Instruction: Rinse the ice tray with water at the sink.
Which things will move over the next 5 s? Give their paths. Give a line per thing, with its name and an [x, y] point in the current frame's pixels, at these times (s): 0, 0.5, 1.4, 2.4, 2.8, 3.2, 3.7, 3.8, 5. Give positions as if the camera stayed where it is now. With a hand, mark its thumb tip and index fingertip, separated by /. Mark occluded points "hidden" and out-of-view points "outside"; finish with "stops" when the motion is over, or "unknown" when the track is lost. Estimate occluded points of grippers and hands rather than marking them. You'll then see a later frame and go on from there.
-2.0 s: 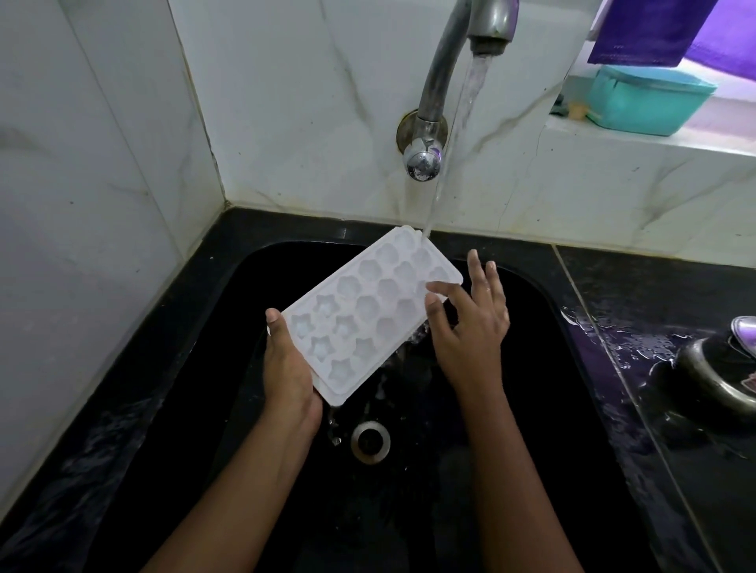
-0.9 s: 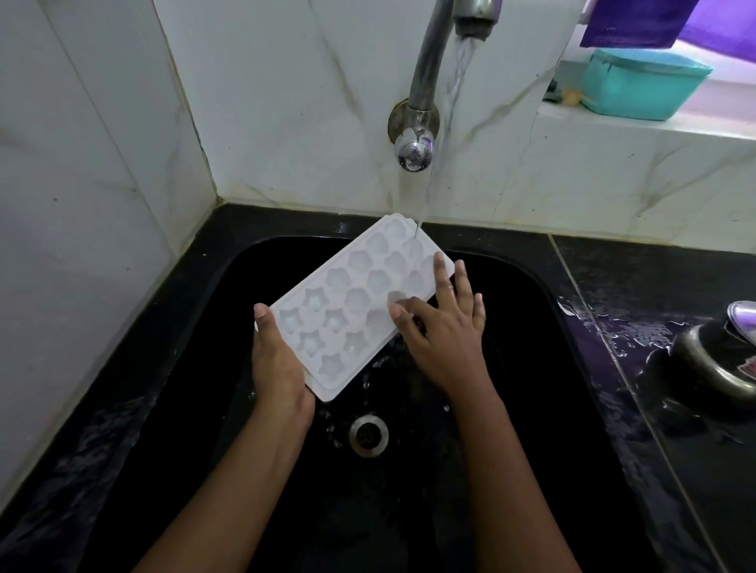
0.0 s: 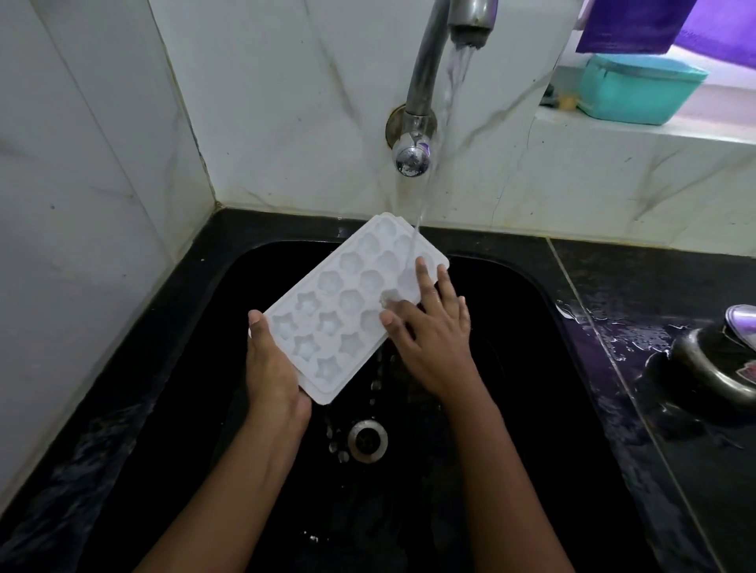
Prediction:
white plastic ice tray: [353, 304] [363, 304] [409, 310] [423, 317] [429, 324] [427, 322] [419, 322] [426, 324] [417, 322]
left hand: [254, 310]/[290, 306] [262, 307]/[296, 305] [328, 320]/[339, 309] [352, 324]/[351, 302] [356, 328]/[356, 306] [356, 329]/[355, 306] [349, 327]/[348, 305] [354, 329]/[353, 307] [347, 325]/[347, 303]
right hand: [385, 309]/[383, 304] [387, 307]/[391, 302] [486, 309]/[497, 290] [394, 302]/[398, 289] [400, 300]/[406, 291] [387, 305]/[399, 287] [394, 305]/[396, 293] [394, 302]/[400, 293] [384, 309]/[389, 289]

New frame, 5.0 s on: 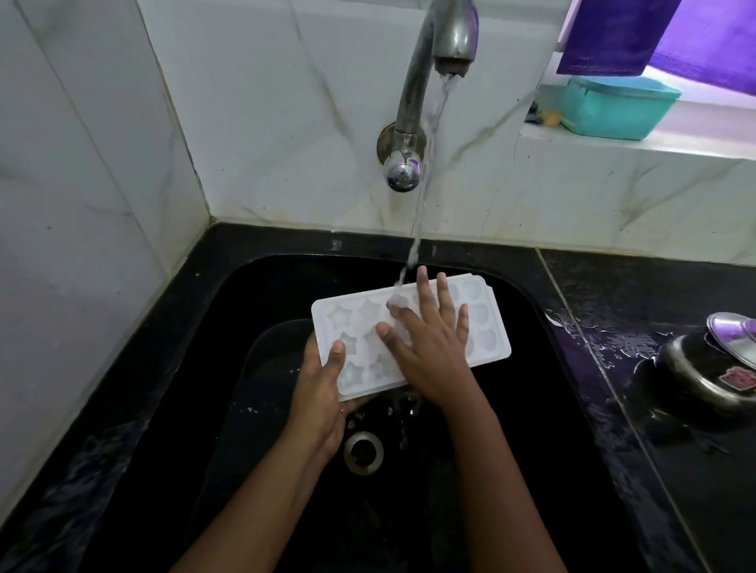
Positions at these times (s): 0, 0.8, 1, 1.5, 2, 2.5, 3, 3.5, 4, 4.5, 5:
white plastic ice tray: [410, 334] [401, 320] [391, 318] [391, 316] [395, 319] [388, 320] [394, 318] [382, 315] [380, 312] [375, 313] [382, 317]
left hand: [341, 338]/[341, 316] [337, 333]/[334, 310] [328, 331]/[325, 309] [330, 332]/[325, 310] [332, 331]/[328, 309] [326, 329]/[320, 309] [330, 330]/[327, 310] [321, 332]/[315, 313] [320, 333]/[314, 310] [317, 333]/[312, 313] [324, 335]/[319, 316]
right hand: [377, 322]/[382, 301] [378, 321]/[387, 316] [381, 323]/[384, 319] [363, 329]/[374, 312] [374, 321]/[382, 313] [375, 326]/[379, 321] [366, 324]/[380, 312] [382, 337]/[385, 333] [376, 336]/[385, 341] [367, 347]/[375, 339] [378, 338]/[383, 332]

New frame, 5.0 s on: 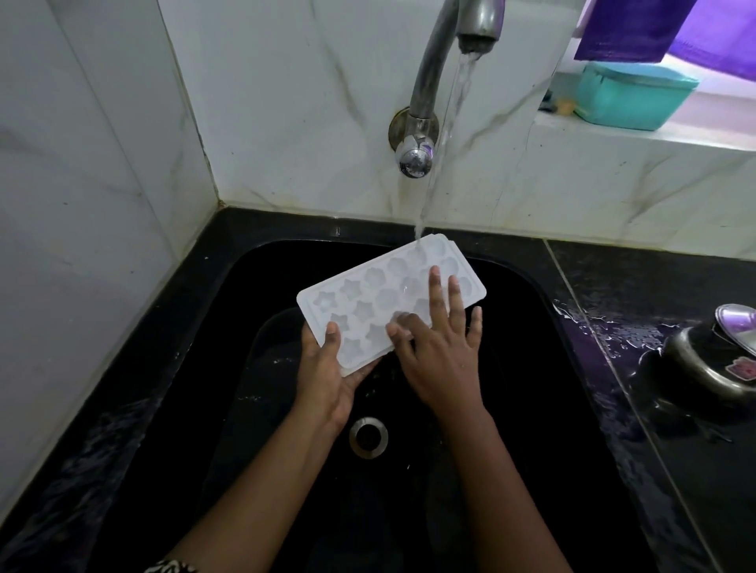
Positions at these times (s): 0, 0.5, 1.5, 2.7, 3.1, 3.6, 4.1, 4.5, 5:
white plastic ice tray: [391, 302] [387, 300] [433, 308] [449, 320] [450, 321] [446, 325] [438, 314] [436, 308] [421, 299]
left hand: [334, 319]/[328, 301] [329, 317]/[324, 299] [369, 318]/[364, 294] [385, 324]/[380, 298] [389, 326]/[381, 298] [384, 326]/[375, 299] [381, 320]/[373, 296] [377, 318]/[368, 294] [367, 315]/[356, 290]
right hand: [388, 322]/[392, 317] [383, 324]/[385, 321] [407, 307]/[406, 294] [394, 306]/[398, 301] [395, 313]/[406, 304] [403, 309]/[402, 304] [378, 309]/[387, 294] [404, 329]/[405, 319] [378, 323]/[385, 306]

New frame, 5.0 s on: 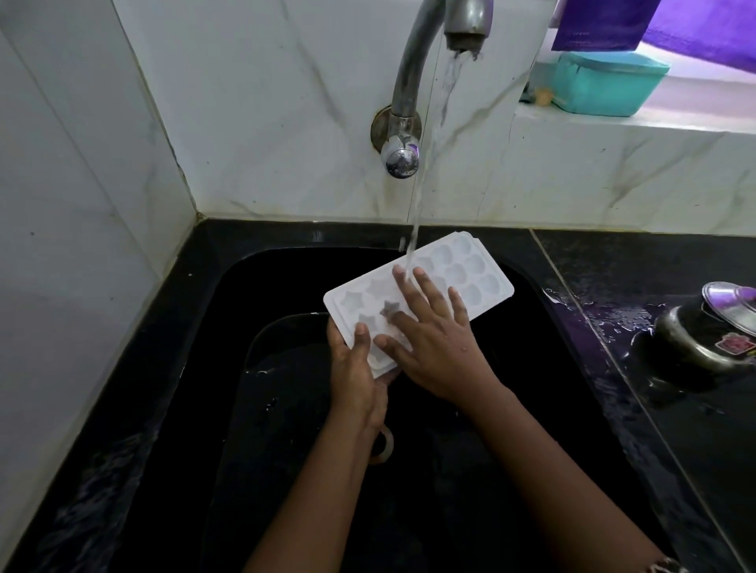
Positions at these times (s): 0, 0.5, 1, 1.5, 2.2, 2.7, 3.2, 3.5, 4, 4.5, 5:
right hand: [378, 330]/[381, 311] [382, 319]/[388, 310] [386, 318]/[389, 310] [392, 324]/[384, 307] [383, 329]/[379, 308] [408, 344]/[401, 337] [385, 353]/[389, 334] [384, 353]/[392, 337] [399, 338]/[398, 337] [386, 353]/[391, 339] [399, 343]/[404, 345]

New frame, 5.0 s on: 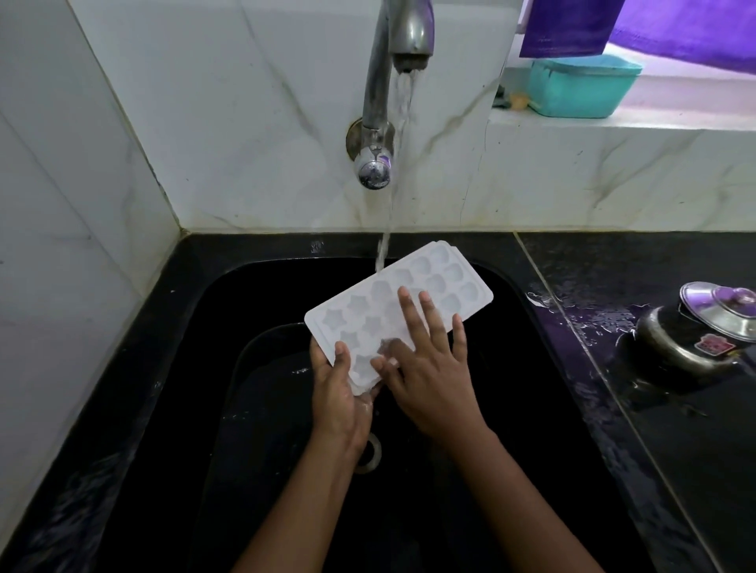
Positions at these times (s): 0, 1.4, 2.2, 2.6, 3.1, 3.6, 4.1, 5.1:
white plastic ice tray: [398, 315] [452, 315] [447, 311] [449, 310] [444, 313] [444, 309] [429, 311] [431, 313]
left hand: [341, 341]/[330, 315] [373, 325]/[398, 315] [385, 322]/[375, 297] [383, 323]/[381, 301] [380, 325]/[375, 302] [376, 324]/[371, 300] [356, 327]/[363, 307] [362, 330]/[365, 305]
right hand: [375, 354]/[384, 355] [356, 318]/[370, 315] [366, 315]/[376, 312] [359, 317]/[373, 313] [369, 317]/[368, 308] [393, 307]/[390, 307] [387, 344]/[379, 334] [373, 338]/[378, 337]

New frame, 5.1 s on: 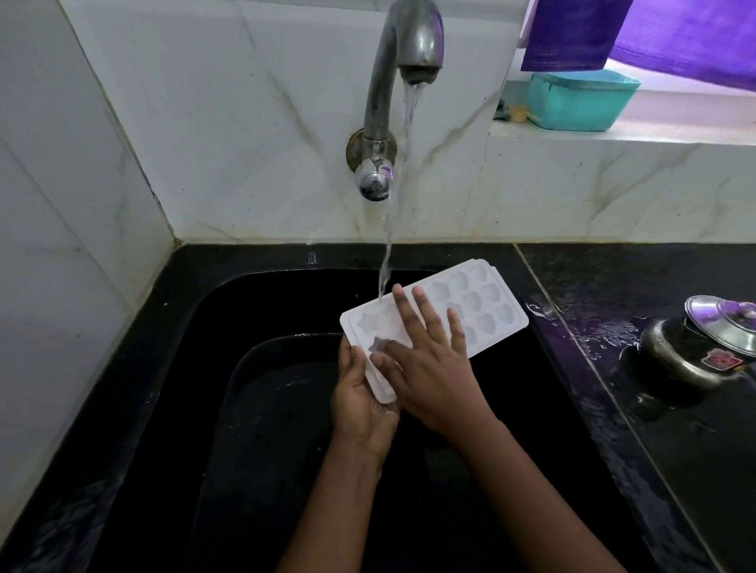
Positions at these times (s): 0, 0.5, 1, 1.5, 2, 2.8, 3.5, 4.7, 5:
white plastic ice tray: [432, 327] [427, 318] [427, 329] [429, 329] [412, 324] [411, 324] [407, 323] stops
left hand: [362, 345]/[365, 319] [360, 345]/[362, 320] [359, 349]/[363, 325] [358, 341]/[369, 328] [345, 345]/[348, 318] [344, 346]/[345, 321] [344, 349]/[345, 323] [338, 348]/[339, 321] [332, 349]/[337, 324]
right hand: [374, 353]/[378, 352] [360, 364]/[366, 344] [370, 360]/[375, 354] [353, 362]/[370, 357] [403, 387]/[395, 360] [377, 374]/[374, 370] [372, 374]/[376, 378] [356, 393]/[358, 377] [353, 398]/[353, 370]

